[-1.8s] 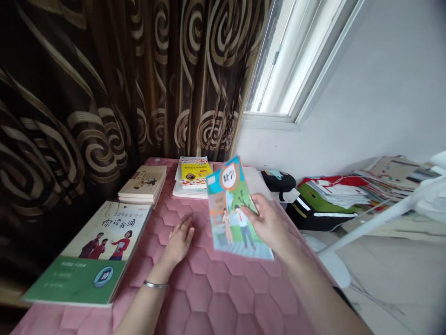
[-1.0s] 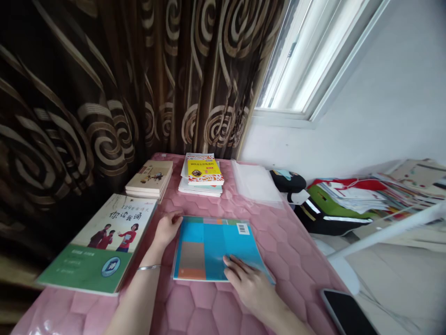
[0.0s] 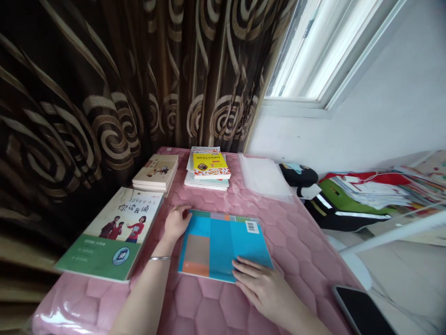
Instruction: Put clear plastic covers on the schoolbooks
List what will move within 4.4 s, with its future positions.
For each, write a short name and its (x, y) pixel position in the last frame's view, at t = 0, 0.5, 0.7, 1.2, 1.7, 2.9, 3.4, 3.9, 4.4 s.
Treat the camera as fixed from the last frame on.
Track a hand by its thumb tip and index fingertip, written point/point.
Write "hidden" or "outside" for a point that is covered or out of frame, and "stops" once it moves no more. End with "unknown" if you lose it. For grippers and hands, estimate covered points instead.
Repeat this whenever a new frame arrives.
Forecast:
clear plastic book cover: hidden hidden hidden (213, 172) (208, 181) (217, 194) (217, 194) (217, 194) (221, 195)
left hand: (189, 214)/(191, 207) (189, 212)/(191, 207) (189, 211)/(191, 207) (189, 209)/(187, 209) (191, 213)/(193, 207) (192, 213)/(193, 207) (197, 208)/(193, 216) (196, 211)/(195, 212) (198, 187)/(193, 189)
right hand: (239, 277)/(230, 274) (237, 282)/(230, 274) (243, 279)/(234, 277) (239, 168)/(236, 171) (231, 173)/(226, 173) (224, 279)/(219, 266) (236, 209)/(235, 213) (213, 230)/(210, 216) (214, 229)/(208, 216)

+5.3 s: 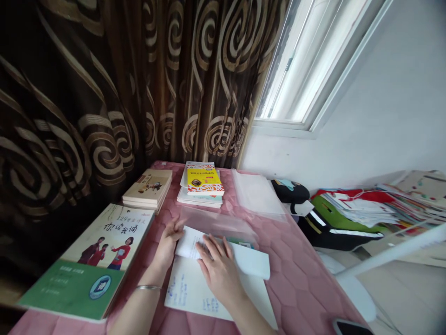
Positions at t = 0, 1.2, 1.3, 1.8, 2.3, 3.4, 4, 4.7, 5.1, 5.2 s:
clear plastic book cover: (216, 223) (215, 222) (215, 223) (215, 219) (219, 219) (218, 213) stops
right hand: (202, 258)/(194, 245) (200, 258)/(195, 246) (200, 258)/(195, 246) (225, 242)/(223, 229) unknown

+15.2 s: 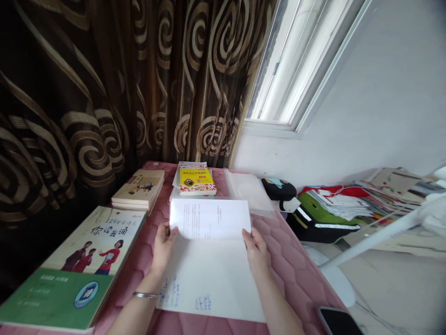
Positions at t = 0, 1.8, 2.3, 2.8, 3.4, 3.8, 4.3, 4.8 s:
blue math textbook: (211, 257) (211, 256) (211, 255) (212, 255) (213, 256) (206, 277) (206, 272) (205, 278)
clear plastic book cover: (210, 214) (210, 215) (210, 216) (211, 217) (212, 217) (207, 233) (209, 230) (206, 234)
left hand: (178, 227)/(174, 225) (178, 228)/(175, 225) (178, 228)/(175, 225) (177, 233)/(167, 218) (198, 310)/(207, 290) outside (176, 236)/(169, 230) (174, 236)/(171, 227)

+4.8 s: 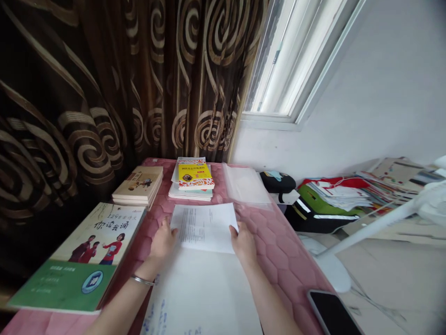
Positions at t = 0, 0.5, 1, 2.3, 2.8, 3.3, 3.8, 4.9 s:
left hand: (174, 228)/(170, 220) (205, 233)/(208, 221) (198, 229)/(194, 216) (184, 215)/(182, 204) (207, 220)/(205, 208) (204, 219)/(202, 207) (188, 216)/(187, 204) (187, 239)/(187, 226)
right hand: (233, 226)/(235, 224) (233, 226)/(230, 222) (210, 239)/(213, 226) (217, 214)/(224, 207) (216, 215)/(223, 207) (209, 216)/(217, 208) (216, 217)/(224, 208) (211, 217)/(217, 209)

